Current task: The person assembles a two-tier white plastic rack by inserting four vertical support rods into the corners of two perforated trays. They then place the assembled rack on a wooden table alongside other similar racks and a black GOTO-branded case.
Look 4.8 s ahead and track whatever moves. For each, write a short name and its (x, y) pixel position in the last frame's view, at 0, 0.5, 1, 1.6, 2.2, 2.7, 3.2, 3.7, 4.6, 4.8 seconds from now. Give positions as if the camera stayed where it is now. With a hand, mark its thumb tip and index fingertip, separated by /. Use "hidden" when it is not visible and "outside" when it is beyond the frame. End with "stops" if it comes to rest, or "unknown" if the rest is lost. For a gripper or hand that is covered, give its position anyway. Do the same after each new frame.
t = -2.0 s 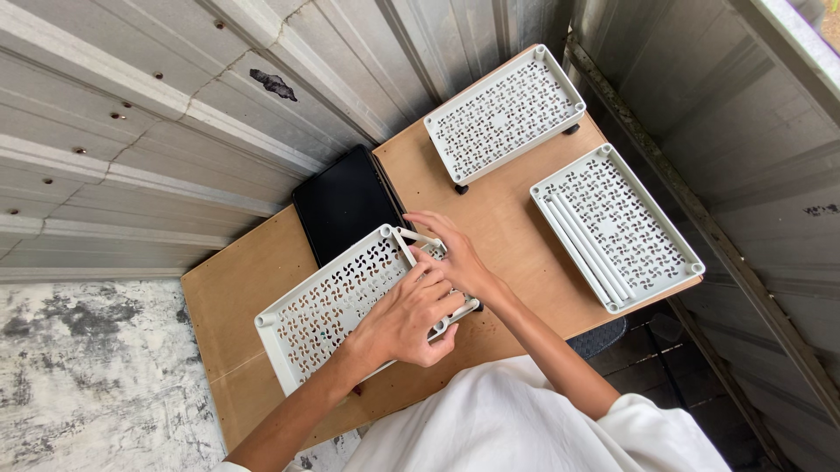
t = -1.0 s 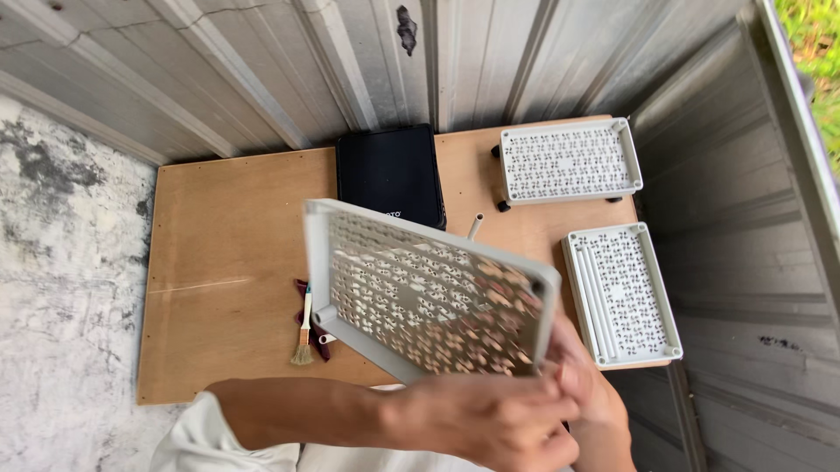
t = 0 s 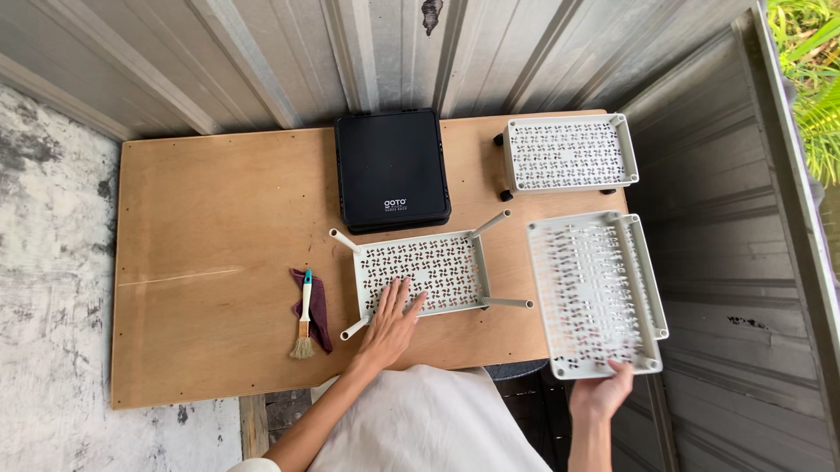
white perforated tray: (591, 296) (526, 293) (520, 295) (512, 286) stops
white perforated tray with wheels: (420, 275) (388, 277) (396, 283) (395, 282) stops
white plastic support rod: (508, 303) (508, 303) (508, 303) (508, 303) (469, 301) (462, 282) (369, 289) (322, 343) stops
white plastic support rod: (492, 223) (492, 223) (492, 223) (492, 223) (492, 223) (492, 223) (492, 223) (492, 223) (443, 228) (418, 218)
left hand: (415, 317)/(424, 289) (372, 320)/(394, 296) (377, 325)/(398, 305) (402, 315)/(400, 279) (425, 294)/(420, 254) (426, 294)/(421, 255) (397, 338)/(390, 338) (386, 324)/(382, 318) (400, 291)/(392, 257) (402, 291)/(395, 264)
right hand: (609, 360)/(617, 332) (548, 344)/(545, 325) (535, 347)/(539, 345) (542, 340)/(569, 338) (460, 303)/(464, 294) (473, 305)/(461, 275) (414, 298)/(406, 286) (420, 266)/(421, 259) (449, 235)/(441, 224) (434, 233)/(429, 211)

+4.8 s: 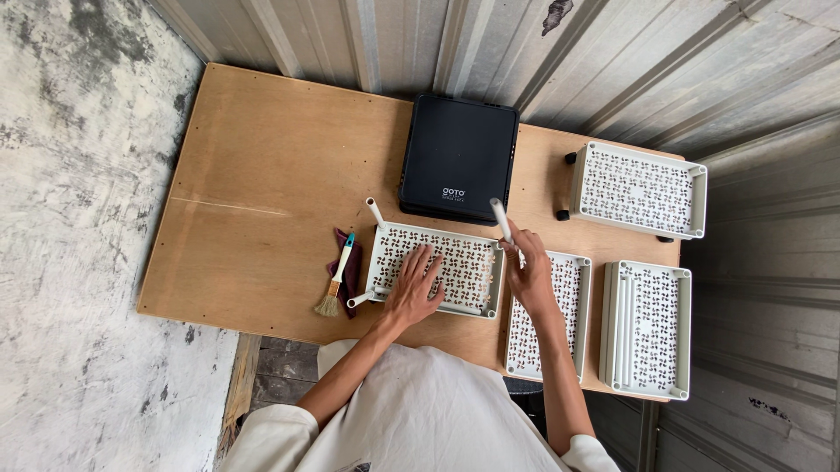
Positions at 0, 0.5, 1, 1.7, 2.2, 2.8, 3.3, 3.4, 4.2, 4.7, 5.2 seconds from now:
white plastic support rod: (505, 227) (410, 274) (444, 297) stops
left hand: (440, 285)/(441, 257) (404, 330)/(395, 330) (379, 307)/(355, 277) (365, 299)/(353, 272) (363, 300)/(354, 271) (361, 298)/(354, 271) (363, 299)/(352, 269) (363, 299)/(353, 269) (365, 298)/(354, 270) (365, 296)/(354, 271) (371, 290)/(361, 263)
right hand: (500, 242)/(503, 219) (435, 288)/(428, 272) (393, 300)/(394, 276) (348, 307)/(347, 296) (339, 308)/(347, 293) (360, 303)/(350, 295) (348, 307)/(351, 293) (354, 303)/(353, 294) (353, 301)/(355, 291) (344, 306)/(351, 288) (364, 293)/(368, 285)

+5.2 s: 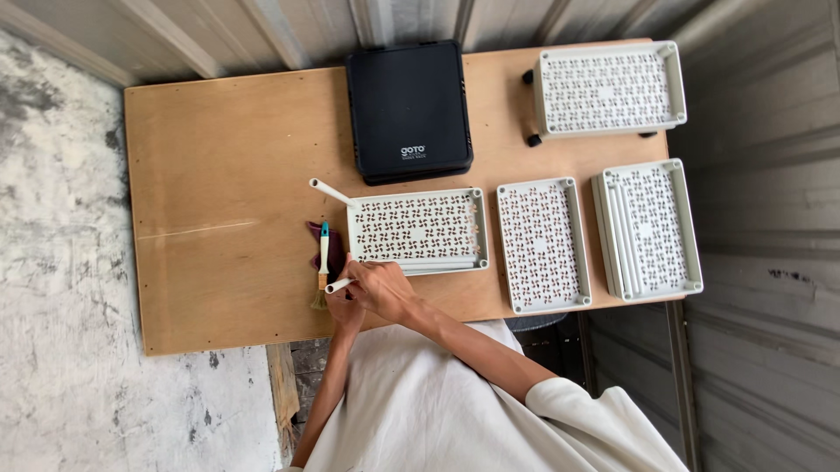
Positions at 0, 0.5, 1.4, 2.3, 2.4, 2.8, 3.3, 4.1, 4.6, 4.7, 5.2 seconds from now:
white plastic support rod: (340, 285) (347, 276) (340, 287) (327, 293) (327, 294) (320, 300) (327, 292) (311, 307) (284, 285) (294, 278) (376, 271)
right hand: (354, 287)/(356, 278) (349, 288)/(356, 272) (353, 286)/(351, 275) (351, 288)/(346, 278) (350, 288)/(345, 278) (340, 294)/(352, 288) (340, 291)/(358, 282) (338, 302)/(326, 288) (337, 289)/(322, 274) (347, 270)/(339, 256) (420, 264)/(409, 250)

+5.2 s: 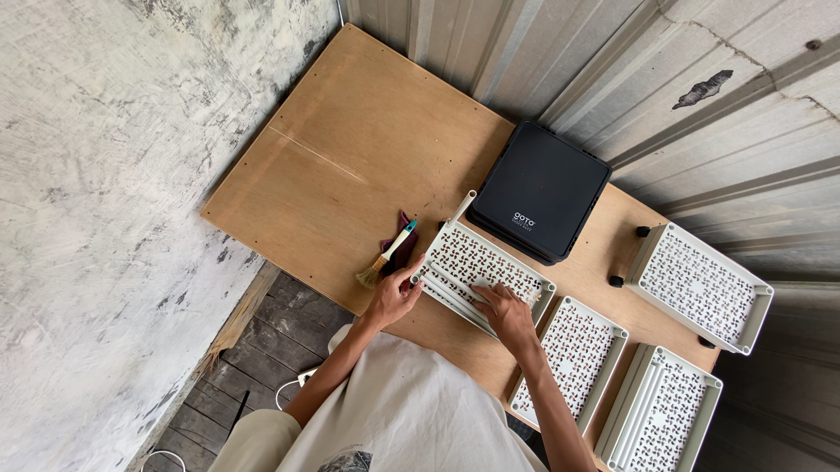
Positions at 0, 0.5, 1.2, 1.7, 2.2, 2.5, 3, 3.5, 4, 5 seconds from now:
white plastic support rod: (462, 208) (462, 208) (480, 171) (473, 182) (475, 174) (476, 174) (474, 183) (474, 179) (475, 181) (476, 186)
left hand: (425, 284)/(424, 255) (432, 264)/(426, 231) (463, 202)/(459, 182) (457, 203)/(452, 193) stops
right hand: (477, 305)/(476, 288) (461, 233)/(478, 214) (466, 181)/(474, 188) (457, 192)/(464, 189) (458, 191)/(466, 190) (457, 192)/(468, 181) (459, 195)/(465, 194) (457, 194)/(469, 198) (454, 198)/(469, 197) (458, 200)/(457, 187)

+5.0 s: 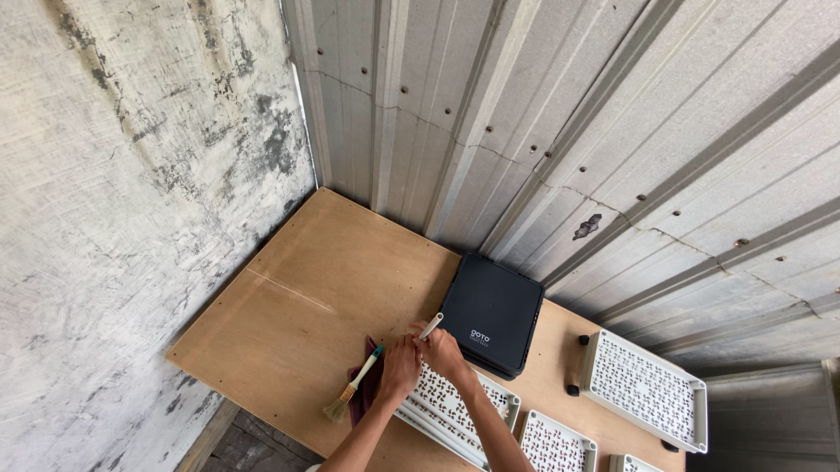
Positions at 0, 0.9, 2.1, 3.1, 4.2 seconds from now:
white perforated tray: (556, 448) (556, 448) (556, 448) outside (679, 458)
white plastic support rod: (430, 326) (431, 318) (450, 399) (453, 420) hidden
left hand: (419, 346)/(414, 339) (415, 347)/(414, 342) (415, 342)/(416, 344) (559, 442)/(571, 416) (450, 398)/(456, 387)
right hand: (416, 339)/(414, 328) (412, 338)/(423, 329) (478, 426)/(476, 410) outside outside

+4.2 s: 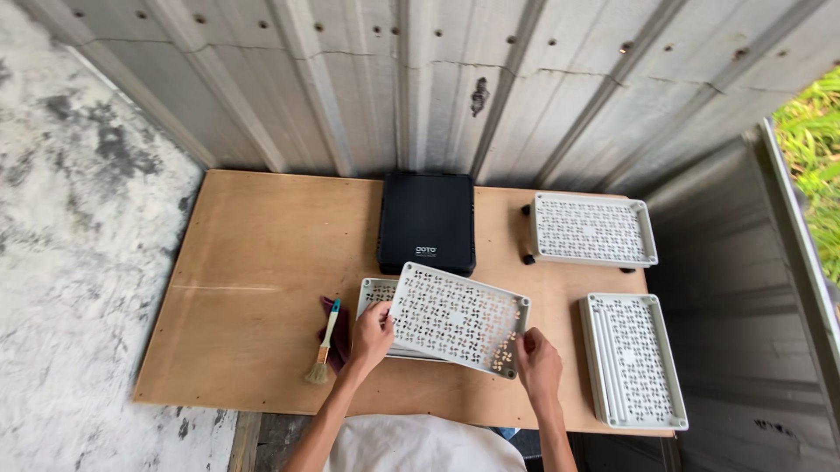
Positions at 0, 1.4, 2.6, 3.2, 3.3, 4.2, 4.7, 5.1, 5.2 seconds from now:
white perforated tray: (457, 319) (415, 319) (378, 318) (288, 242) (280, 228) (287, 202) stops
white perforated tray with wheels: (381, 308) (381, 308) (381, 328) (291, 252) (283, 237) (288, 212) stops
paintbrush with white and teal handle: (325, 342) (325, 342) (325, 342) (325, 342) (325, 342) (325, 342) (331, 331) (328, 331) (329, 322)
left hand: (391, 315)/(393, 304) (359, 326)/(354, 320) (330, 347)/(322, 334) (218, 262)/(222, 260) (209, 241)/(204, 235) (174, 216)/(153, 206) (312, 325)/(302, 304) (331, 320)/(329, 309) (338, 316)/(335, 305)
right hand: (519, 336)/(524, 346) (477, 327)/(485, 329) (428, 316)/(429, 309) (318, 239)/(327, 238) (305, 227)/(316, 225) (297, 207)/(314, 190) (315, 318)/(315, 314) (335, 333)/(343, 314) (344, 334)/(354, 314)

